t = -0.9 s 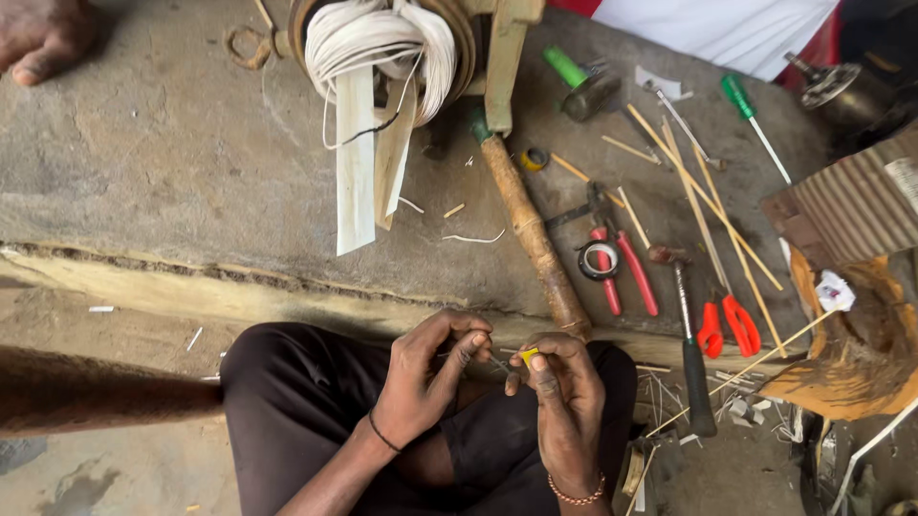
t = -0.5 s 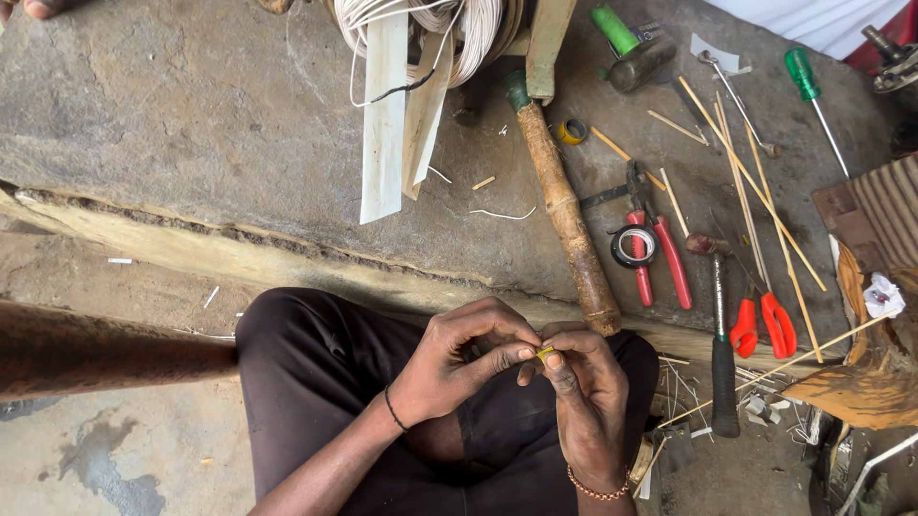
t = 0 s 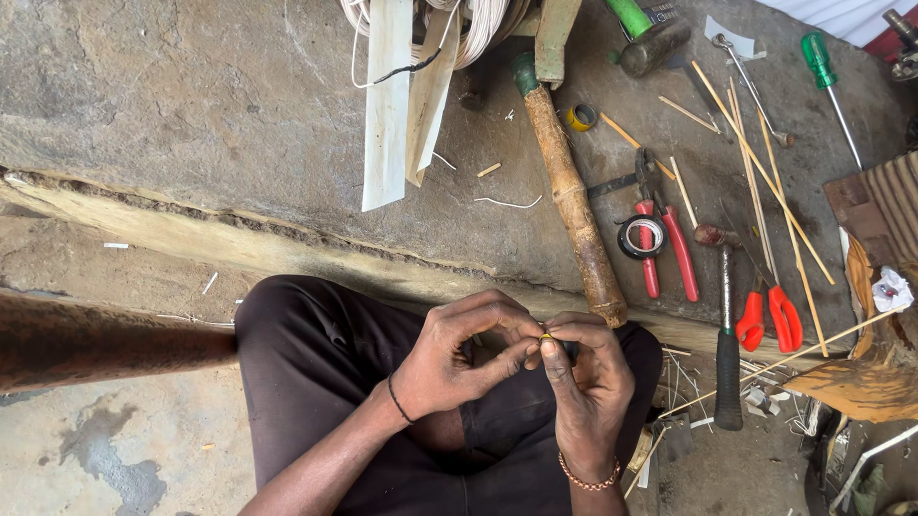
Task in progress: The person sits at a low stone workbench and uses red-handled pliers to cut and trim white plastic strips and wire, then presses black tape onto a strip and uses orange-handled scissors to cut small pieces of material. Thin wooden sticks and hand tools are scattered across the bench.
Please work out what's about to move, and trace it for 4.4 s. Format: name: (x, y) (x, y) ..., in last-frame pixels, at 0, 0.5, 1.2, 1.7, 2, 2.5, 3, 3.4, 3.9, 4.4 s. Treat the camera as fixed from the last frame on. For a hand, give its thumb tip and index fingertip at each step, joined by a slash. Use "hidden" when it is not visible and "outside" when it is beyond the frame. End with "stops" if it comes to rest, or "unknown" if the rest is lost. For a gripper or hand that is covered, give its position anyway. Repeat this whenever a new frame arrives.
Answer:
yellow and black tape strip: (545, 337) (530, 338) (540, 341) (542, 343) (539, 343) (539, 347) (527, 314) (522, 298) (533, 325) (551, 330)
left hand: (530, 352)/(534, 332) (530, 340)/(518, 326) (520, 346)/(533, 336) (525, 343)/(531, 339) (525, 344)/(530, 342) (525, 348)/(532, 342) (521, 325)/(514, 315) (532, 332)/(529, 318) (534, 338)/(524, 327) (541, 346)/(533, 334)
right hand: (546, 346)/(553, 333) (536, 349)/(541, 338) (552, 351)/(551, 338) (557, 350)/(553, 338) (554, 350)/(548, 337) (554, 350)/(550, 337) (535, 342)/(543, 328) (536, 328)/(541, 313) (531, 343)/(543, 323) (551, 328)/(559, 317)

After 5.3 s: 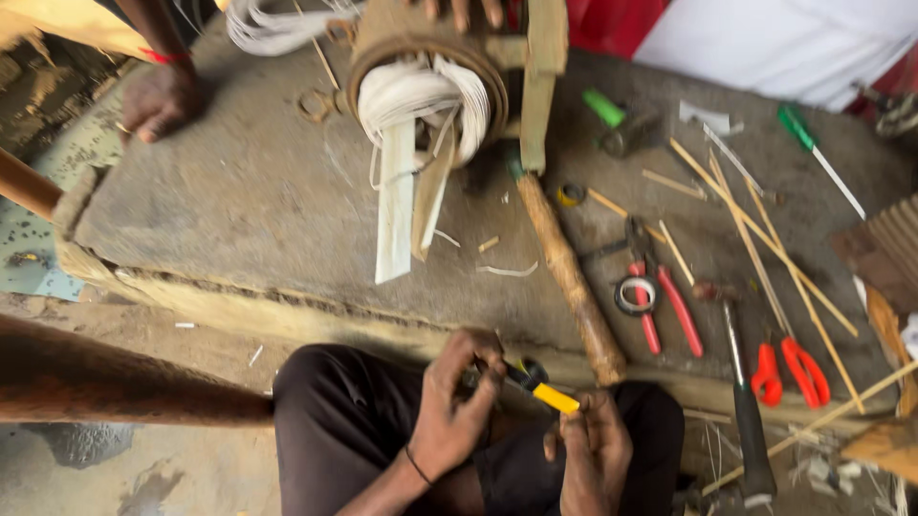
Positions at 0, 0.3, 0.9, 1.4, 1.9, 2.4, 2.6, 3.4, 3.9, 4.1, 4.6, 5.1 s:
yellow and black tape strip: (542, 391) (534, 390) (534, 398) (540, 403) (525, 394) (521, 361) (515, 353) (516, 326) (521, 352) (524, 354) (535, 335) (539, 318)
orange-handled scissors: (775, 337) (775, 337) (775, 337) (775, 337) (775, 337) (768, 342) (786, 359) (504, 462) (502, 429) (503, 414) (511, 391) (513, 372)
left hand: (494, 373)/(487, 368) (485, 356)/(482, 355) (498, 377)/(492, 371) (516, 394)/(514, 369) (509, 395)/(501, 373) (503, 367)/(493, 350) (499, 355)/(490, 340) (502, 331)/(488, 316) (505, 353)/(493, 336) (504, 352)/(490, 337) (512, 332)/(498, 316) (516, 314)/(501, 305)
right hand: (572, 415)/(571, 413) (567, 410)/(564, 407) (524, 411)/(537, 376) (535, 420)/(543, 387) (734, 402)/(749, 386) (763, 399)/(802, 369) (796, 408)/(804, 395) outside/(489, 513) (524, 486)/(481, 477) (523, 470)/(479, 461) (520, 444)/(482, 423) (515, 417)/(498, 419)

